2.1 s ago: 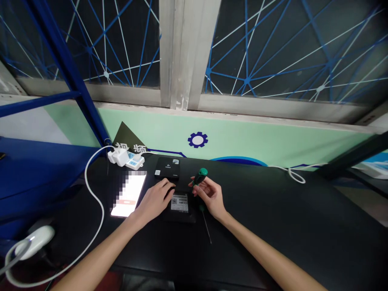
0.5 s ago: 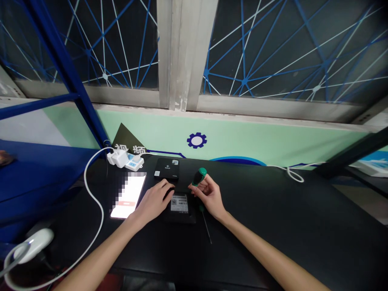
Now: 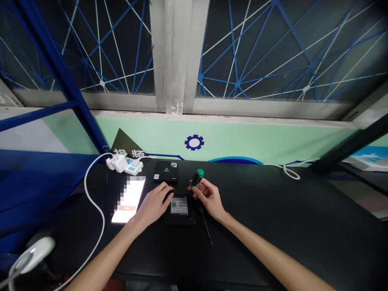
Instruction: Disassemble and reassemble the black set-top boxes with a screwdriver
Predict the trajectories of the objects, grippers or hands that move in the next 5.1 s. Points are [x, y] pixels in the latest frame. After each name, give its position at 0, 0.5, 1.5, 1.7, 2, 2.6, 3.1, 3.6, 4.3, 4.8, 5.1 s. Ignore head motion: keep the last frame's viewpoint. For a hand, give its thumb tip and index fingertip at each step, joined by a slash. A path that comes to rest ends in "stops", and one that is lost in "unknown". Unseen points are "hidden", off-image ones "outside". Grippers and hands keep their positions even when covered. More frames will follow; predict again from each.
green and black screwdriver: [196, 180] [199, 182] [198, 183] [197, 183] [198, 184] [197, 184] [196, 181] [195, 182] [195, 181] [203, 182] [203, 185]
right hand: [193, 188]/[191, 185] [196, 188]/[191, 182] [195, 188]/[191, 183] [192, 189]/[193, 186] [194, 189]/[191, 182] [191, 190]/[193, 184] [190, 189]/[189, 193] [188, 190]/[191, 193] [188, 189]/[194, 194] [193, 186]/[193, 189] [193, 184]/[191, 185]

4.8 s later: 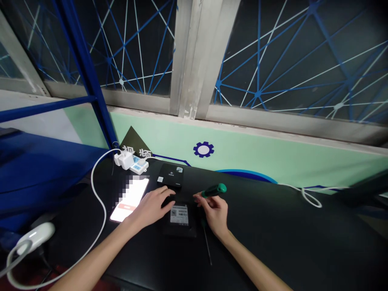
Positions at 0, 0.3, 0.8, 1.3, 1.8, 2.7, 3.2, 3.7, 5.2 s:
green and black screwdriver: [209, 192] [209, 195] [210, 194] [213, 193] [208, 194] [198, 191] [199, 187] [200, 190] [199, 191]
left hand: [173, 200]/[176, 194] [170, 202]/[172, 198] [167, 206]/[170, 200] [167, 206]/[173, 190] [170, 200]/[172, 193] [169, 197]/[172, 192] [169, 193]/[170, 194] [170, 193]/[169, 197] [171, 197]/[172, 196]
right hand: [198, 195]/[197, 198] [198, 192]/[195, 193] [199, 190]/[196, 192] [202, 190]/[199, 193] [198, 195]/[195, 199] [191, 196]/[191, 201] [190, 194]/[193, 201] [189, 195]/[194, 200] [191, 197]/[195, 203]

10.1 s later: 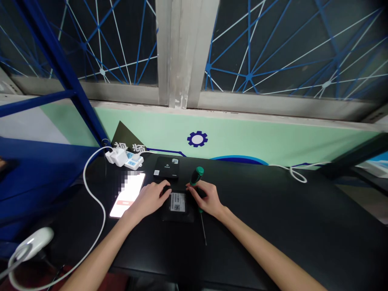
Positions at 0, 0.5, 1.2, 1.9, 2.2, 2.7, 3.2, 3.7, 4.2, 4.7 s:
green and black screwdriver: [195, 179] [195, 179] [195, 180] [196, 179] [202, 180] [200, 177] [202, 176] [201, 180] [197, 183] [195, 179]
left hand: [170, 189]/[171, 188] [169, 189]/[170, 188] [169, 190]/[170, 188] [170, 189]/[170, 188] [170, 189]/[169, 189] [169, 193]/[158, 197] [170, 193]/[153, 205] [170, 189]/[170, 184] stops

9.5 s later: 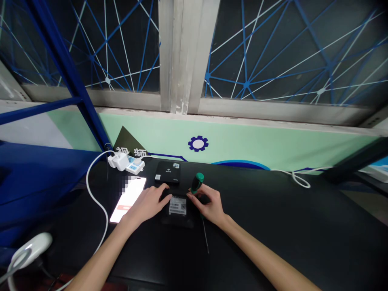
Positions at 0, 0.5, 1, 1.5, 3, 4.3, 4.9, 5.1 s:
green and black screwdriver: [195, 186] [195, 187] [194, 186] [193, 187] [194, 186] [207, 186] [202, 188] [201, 188]
right hand: [190, 194]/[191, 196] [191, 194]/[191, 198] [189, 195]/[191, 197] [191, 195]/[191, 199] [191, 195]/[192, 198] [199, 190]/[202, 173] [194, 191]/[209, 166] [194, 191]/[205, 169]

